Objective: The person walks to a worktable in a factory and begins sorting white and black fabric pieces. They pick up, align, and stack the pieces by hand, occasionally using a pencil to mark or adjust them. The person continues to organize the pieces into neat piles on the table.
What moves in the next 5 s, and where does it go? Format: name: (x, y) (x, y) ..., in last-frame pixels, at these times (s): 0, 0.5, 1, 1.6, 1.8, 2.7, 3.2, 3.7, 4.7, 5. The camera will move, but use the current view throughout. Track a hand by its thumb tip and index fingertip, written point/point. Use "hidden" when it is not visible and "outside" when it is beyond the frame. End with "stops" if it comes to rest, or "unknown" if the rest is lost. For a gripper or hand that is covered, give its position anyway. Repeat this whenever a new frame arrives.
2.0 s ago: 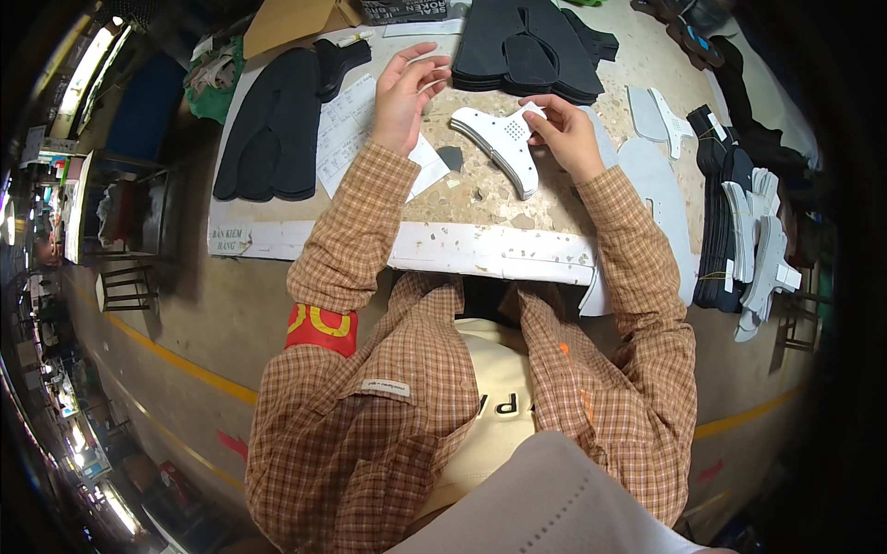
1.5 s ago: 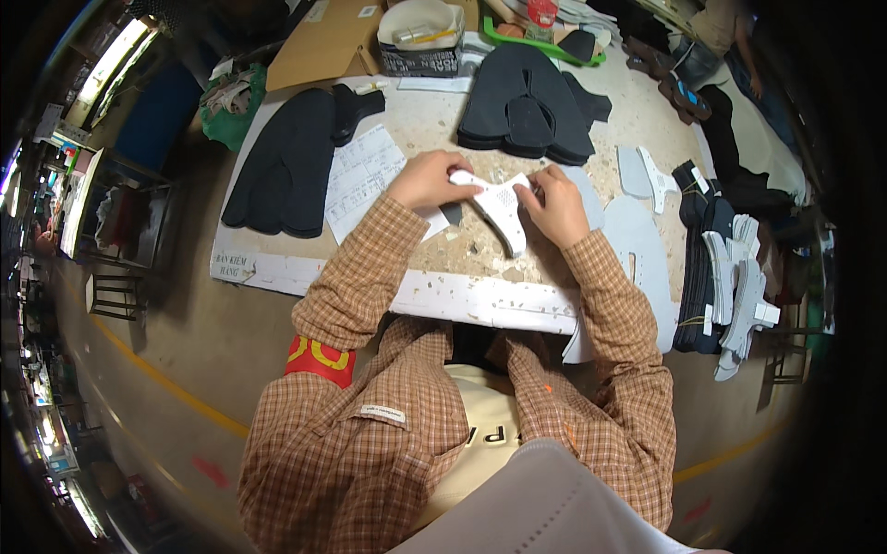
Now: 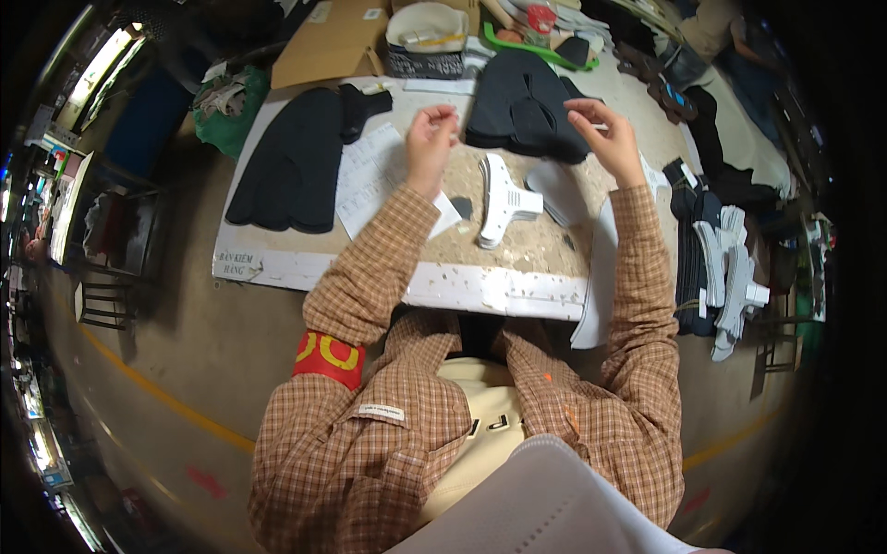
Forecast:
bunch of pale green sticker sheets: hidden outside outside (426, 99) (437, 101) (441, 105) (442, 97) (434, 95) (423, 101) (444, 72)
pale green sticker sheets: hidden hidden hidden (498, 131) (506, 146) (499, 152) (579, 35) (525, 33) hidden hidden
left hand: (455, 120)/(455, 111) (477, 138)/(482, 132) (471, 132)/(480, 127) (443, 113)/(442, 100) (453, 119)/(451, 106) (454, 125)/(450, 112) (447, 123)/(415, 94) (441, 118)/(408, 93) (433, 117)/(407, 96) (436, 110)/(421, 92)
right hand: (569, 114)/(565, 103) outside outside (517, 75)/(520, 75) (508, 90)/(512, 64) (528, 79)/(520, 76) (622, 57)/(618, 52) (588, 58)/(583, 51) (521, 81)/(514, 74) (521, 80)/(514, 79)

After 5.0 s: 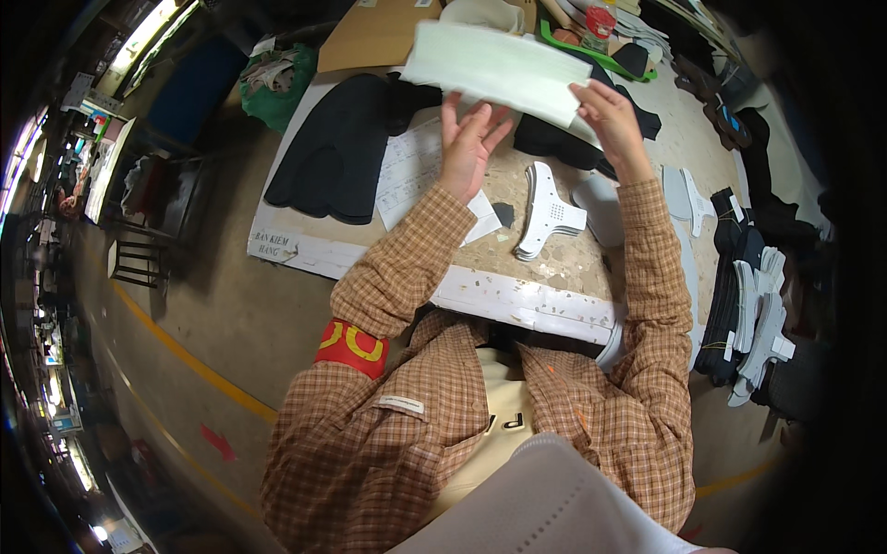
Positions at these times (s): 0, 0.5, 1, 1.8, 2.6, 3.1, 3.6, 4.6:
pale green sticker sheet: (574, 126) (574, 126) (564, 115) (600, 180) (586, 198) (570, 206) (566, 207) (561, 210)
bunch of pale green sticker sheets: (496, 71) outside hidden hidden hidden hidden hidden hidden
left hand: (486, 111)/(471, 89) (498, 118)/(496, 101) (499, 118)/(501, 107) (536, 167)/(530, 141) (543, 174)/(543, 170) (540, 183)/(537, 178) (539, 182)/(536, 178) (543, 188)/(541, 185)
right hand: (576, 87)/(569, 85) outside (611, 122)/(611, 108) (639, 159)/(635, 149) (598, 173)/(604, 163) (585, 188)/(587, 176) (588, 180)/(589, 173) (584, 184)/(585, 151)

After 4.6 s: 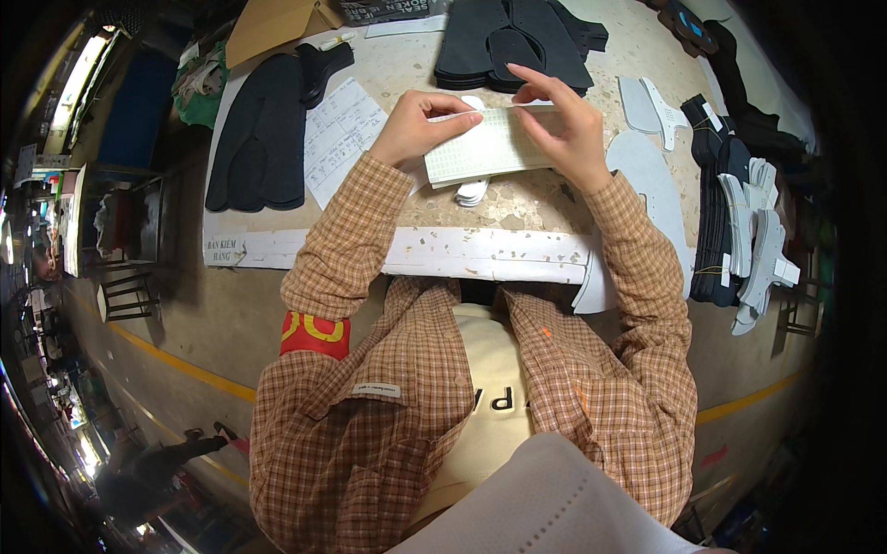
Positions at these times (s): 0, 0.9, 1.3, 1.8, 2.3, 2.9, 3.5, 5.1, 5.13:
stack of white T-shaped perforated pieces: (471, 191) (471, 191) (471, 191) (471, 191) (482, 148) (473, 138) stops
pale green sticker sheet: (499, 144) (508, 155) (506, 147) (512, 25) stops
left hand: (477, 123)/(475, 120) (484, 132)/(486, 129) (477, 122)/(478, 119) (471, 39)/(460, 10) (494, 157)/(493, 126) (488, 140)/(493, 113) stops
right hand: (521, 110)/(510, 72) (507, 127)/(482, 93) (528, 103)/(529, 57) (563, 80)/(558, 70) (524, 131)/(527, 127) (505, 121)/(508, 114) (510, 119)/(508, 108) (507, 128)/(495, 58) (507, 127)/(493, 59)

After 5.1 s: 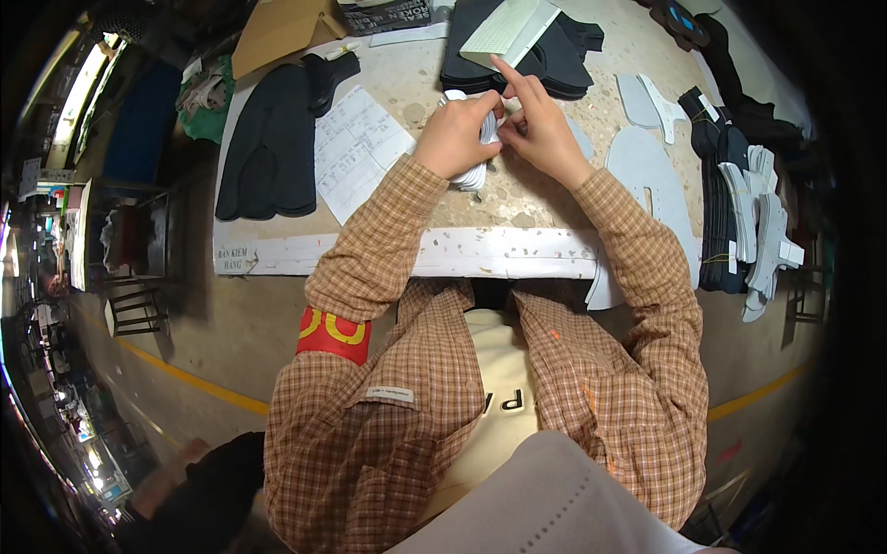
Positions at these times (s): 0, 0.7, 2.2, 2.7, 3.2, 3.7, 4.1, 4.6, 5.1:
stack of white T-shaped perforated pieces: (484, 137) (483, 138) (477, 139) (491, 135) (488, 140) (466, 186) stops
stack of grey-and-white oval pieces: (578, 137) (578, 137) (578, 137) (578, 137) (559, 136) (530, 137) (513, 124) (506, 122) (506, 122)
pale green sticker sheet: (509, 30) (509, 30) (509, 30) (509, 30) (509, 30) (509, 30) (509, 30) (508, 28) (493, 46)
left hand: (499, 145)/(494, 117) (502, 139)/(499, 115) (495, 127)/(487, 110) (500, 138)/(493, 115) (508, 130)/(497, 96) (502, 169)/(503, 145) (486, 105)/(476, 103) (449, 68)/(450, 59) (448, 71)/(438, 54)
right hand: (512, 129)/(496, 62) (509, 128)/(491, 74) (504, 129)/(473, 81) (588, 66)/(578, 43) (554, 108)/(558, 96) (541, 173)/(504, 100) (538, 145)/(518, 94) (511, 69)/(507, 40) (508, 90)/(497, 56)

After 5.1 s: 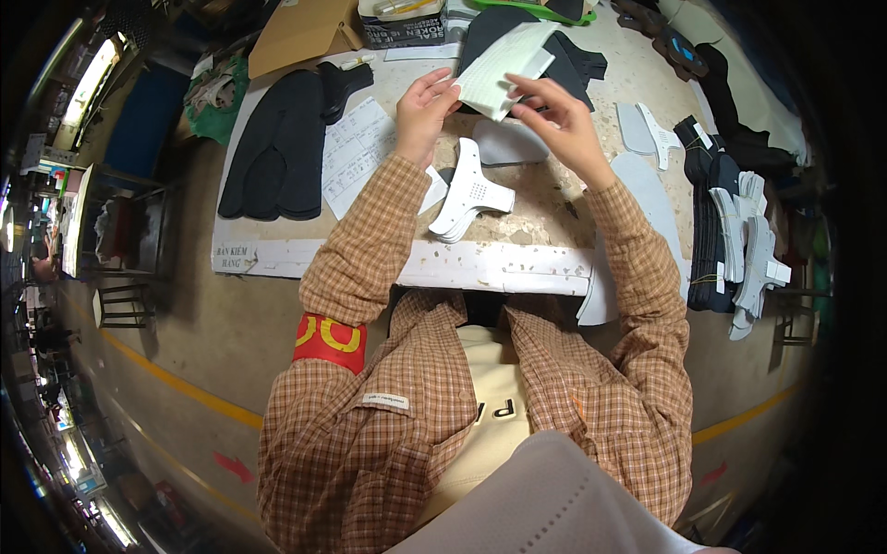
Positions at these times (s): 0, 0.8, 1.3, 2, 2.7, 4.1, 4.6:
pale green sticker sheet: (504, 69) (532, 156) (530, 154) (533, 160) (508, 83) (506, 51) (506, 51)
left hand: (459, 90)/(450, 74) (507, 136)/(504, 134) (502, 131)/(500, 132) (504, 134)/(503, 136) (460, 94)/(454, 68) (527, 162)/(527, 128) (521, 151)/(527, 131)
right hand: (515, 112)/(507, 79) (528, 134)/(527, 119) (526, 126)/(525, 118) (518, 132)/(510, 105) (559, 100)/(555, 80) (538, 146)/(537, 144) (536, 144)/(534, 119)

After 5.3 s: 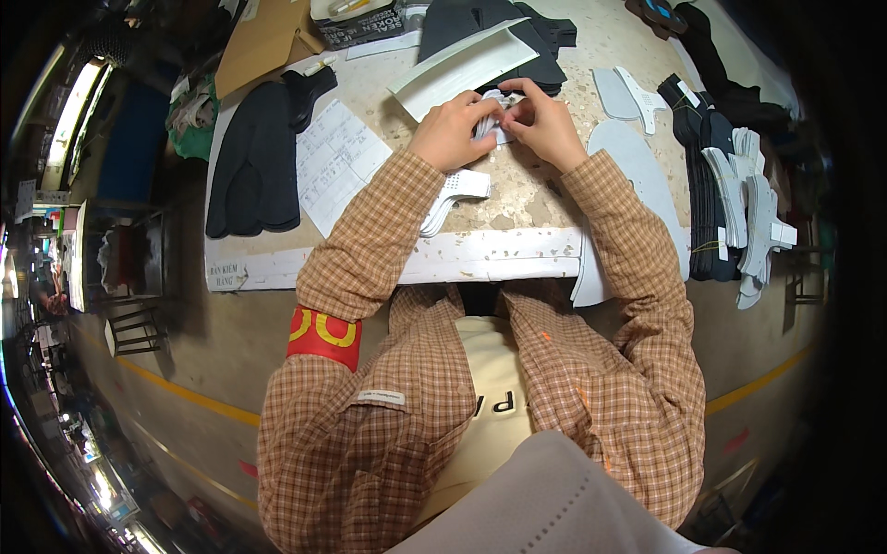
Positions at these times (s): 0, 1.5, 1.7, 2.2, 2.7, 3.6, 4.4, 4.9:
stack of white T-shaped perforated pieces: (456, 187) (456, 187) (456, 187) (456, 187) (441, 182) (439, 195) (443, 183) (443, 188)
stack of grey-and-white oval pieces: (493, 119) (497, 101) (473, 102) (485, 118) (383, 64) (361, 65) (365, 67) (372, 67)
single grey-and-white T-shaped piece: hidden hidden hidden hidden (443, 180) (443, 149) (445, 178) (443, 183)
left hand: (492, 135)/(497, 118) (516, 133)/(498, 70) (478, 92)/(500, 94) (485, 113)/(503, 111) (384, 55)/(407, 40) (356, 60)/(372, 43) (361, 61)/(373, 40) (373, 56)/(387, 38)
right hand: (506, 121)/(503, 90) (512, 90)/(512, 67) (496, 123)/(504, 54) (487, 167)/(477, 68) (479, 198)/(474, 174) (479, 157)/(469, 146) (473, 198)/(479, 170) (467, 192)/(468, 174)

